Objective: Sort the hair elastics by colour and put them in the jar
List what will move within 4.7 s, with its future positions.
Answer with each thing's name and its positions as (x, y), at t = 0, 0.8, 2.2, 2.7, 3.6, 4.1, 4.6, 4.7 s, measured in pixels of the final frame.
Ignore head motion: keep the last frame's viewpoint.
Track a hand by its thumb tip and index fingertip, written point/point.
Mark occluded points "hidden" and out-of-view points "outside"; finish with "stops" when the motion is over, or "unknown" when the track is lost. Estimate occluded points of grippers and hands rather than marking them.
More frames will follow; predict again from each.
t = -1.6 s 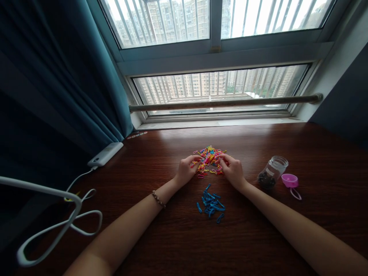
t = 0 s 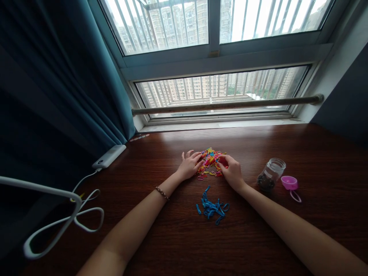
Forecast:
blue hair elastic: (219, 160) (205, 195) hidden hidden hidden hidden hidden hidden
blue hair elastic: hidden hidden hidden (220, 158) (218, 160) (216, 163) (207, 189) (207, 189)
left hand: (204, 162)/(205, 156) (195, 157)/(195, 157) (206, 164)/(209, 156) (199, 159)/(198, 158) stops
right hand: (220, 163)/(218, 159) (204, 187)/(203, 191) (228, 159)/(220, 154) (223, 160)/(220, 158) (220, 160)/(219, 161) (217, 163)/(216, 162) (208, 178)/(206, 185) (210, 172)/(208, 180)

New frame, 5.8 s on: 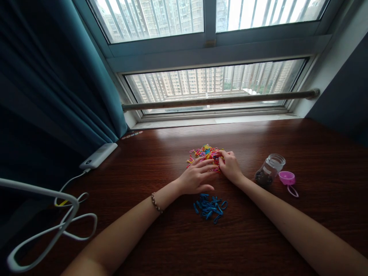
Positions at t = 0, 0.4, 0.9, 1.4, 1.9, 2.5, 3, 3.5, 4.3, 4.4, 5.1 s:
blue hair elastic: hidden hidden hidden hidden hidden (193, 153) (191, 154) (197, 161) hidden hidden hidden
left hand: (214, 191)/(221, 175) (208, 172)/(211, 159) (199, 160)/(200, 161) (194, 159)/(196, 152) (196, 159)/(199, 158) (192, 155)/(194, 152) (191, 154)/(193, 153) (197, 163)/(199, 165) (210, 198)/(207, 199) (209, 199)/(207, 199) (195, 161)/(200, 155)
right hand: (221, 158)/(215, 153) (219, 160)/(212, 156) (221, 158)/(214, 156) (219, 157)/(218, 157) (220, 155)/(218, 154) (221, 154)/(218, 153) (214, 159)/(214, 164) (221, 157)/(221, 157) (223, 157)/(221, 155) (220, 160)/(220, 158) (219, 158)/(217, 158)

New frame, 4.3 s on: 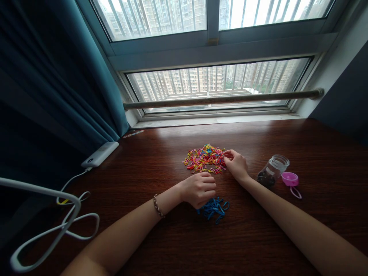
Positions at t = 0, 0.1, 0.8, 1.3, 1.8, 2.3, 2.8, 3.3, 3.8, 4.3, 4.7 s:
blue hair elastic: hidden hidden (219, 158) (221, 158) (220, 158) (219, 156) (205, 195) hidden hidden hidden hidden
left hand: (211, 198)/(208, 199) (211, 199)/(209, 199) (197, 160)/(201, 155) (197, 161)/(201, 159) (201, 162)/(204, 157) (201, 162)/(204, 159) (197, 158)/(195, 156) (195, 157)/(197, 150) (195, 155)/(196, 154) stops
right hand: (225, 157)/(223, 155) (222, 160)/(221, 157) (221, 158)/(219, 158) (222, 155)/(221, 155) (222, 156)/(221, 155) (220, 155)/(218, 156) (205, 190)/(205, 195) (206, 176)/(209, 185) (221, 156)/(216, 163) (231, 152)/(228, 150) (228, 155)/(225, 150)

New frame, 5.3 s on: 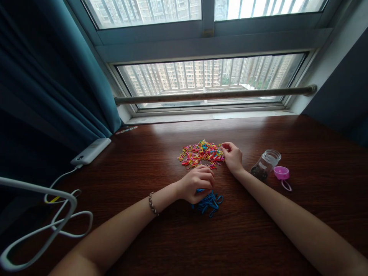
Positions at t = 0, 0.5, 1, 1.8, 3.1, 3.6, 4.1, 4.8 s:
left hand: (212, 193)/(211, 195) (193, 155)/(195, 152) (195, 157)/(197, 148) (196, 156)/(198, 148) (184, 149)/(188, 147) (190, 154)/(191, 154) (188, 151)/(189, 150) (189, 151)/(190, 150)
right hand: (222, 147)/(221, 146) (216, 150)/(213, 152) (209, 160)/(206, 160) (220, 154)/(216, 154) (220, 152)/(216, 150) (220, 151)/(216, 149) (216, 153)/(215, 149) (217, 149)/(213, 149)

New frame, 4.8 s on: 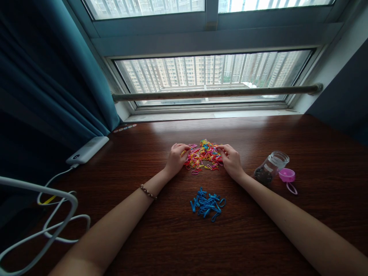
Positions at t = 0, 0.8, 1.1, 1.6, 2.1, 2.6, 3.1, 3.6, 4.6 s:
blue hair elastic: (217, 150) (200, 179) (201, 194) hidden hidden hidden hidden hidden hidden
blue hair elastic: hidden hidden hidden (204, 194) (211, 207) hidden hidden hidden hidden
left hand: (190, 151)/(191, 150) (189, 151)/(190, 151) (192, 152)/(193, 152) (219, 198)/(220, 199) (222, 212)/(221, 209) (200, 160)/(204, 157) (201, 153)/(207, 150) stops
right hand: (220, 149)/(215, 149) (205, 179)/(201, 178) (205, 178)/(203, 175) (209, 181)/(206, 182) (207, 162)/(203, 157) (219, 153)/(216, 151) (219, 151)/(216, 152) (218, 152)/(215, 153) (222, 149)/(217, 149)

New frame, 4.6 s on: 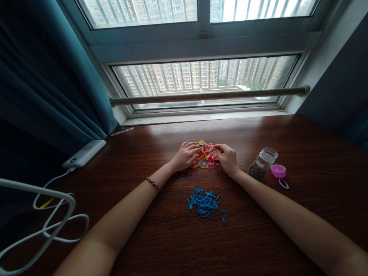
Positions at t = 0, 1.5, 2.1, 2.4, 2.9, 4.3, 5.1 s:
blue hair elastic: (201, 148) (199, 151) (204, 192) hidden hidden hidden hidden
blue hair elastic: hidden hidden hidden hidden hidden (191, 143) (207, 191)
left hand: (198, 155)/(203, 152) (198, 151)/(198, 151) (203, 194)/(209, 192) (202, 157)/(203, 157) (193, 151)/(196, 150) (189, 146)/(189, 142) (206, 192)/(209, 194)
right hand: (217, 149)/(213, 148) (220, 149)/(216, 146) (222, 152)/(216, 152) (224, 151)/(217, 148) (223, 152)/(217, 150) (201, 170)/(202, 177) (224, 147)/(219, 145)

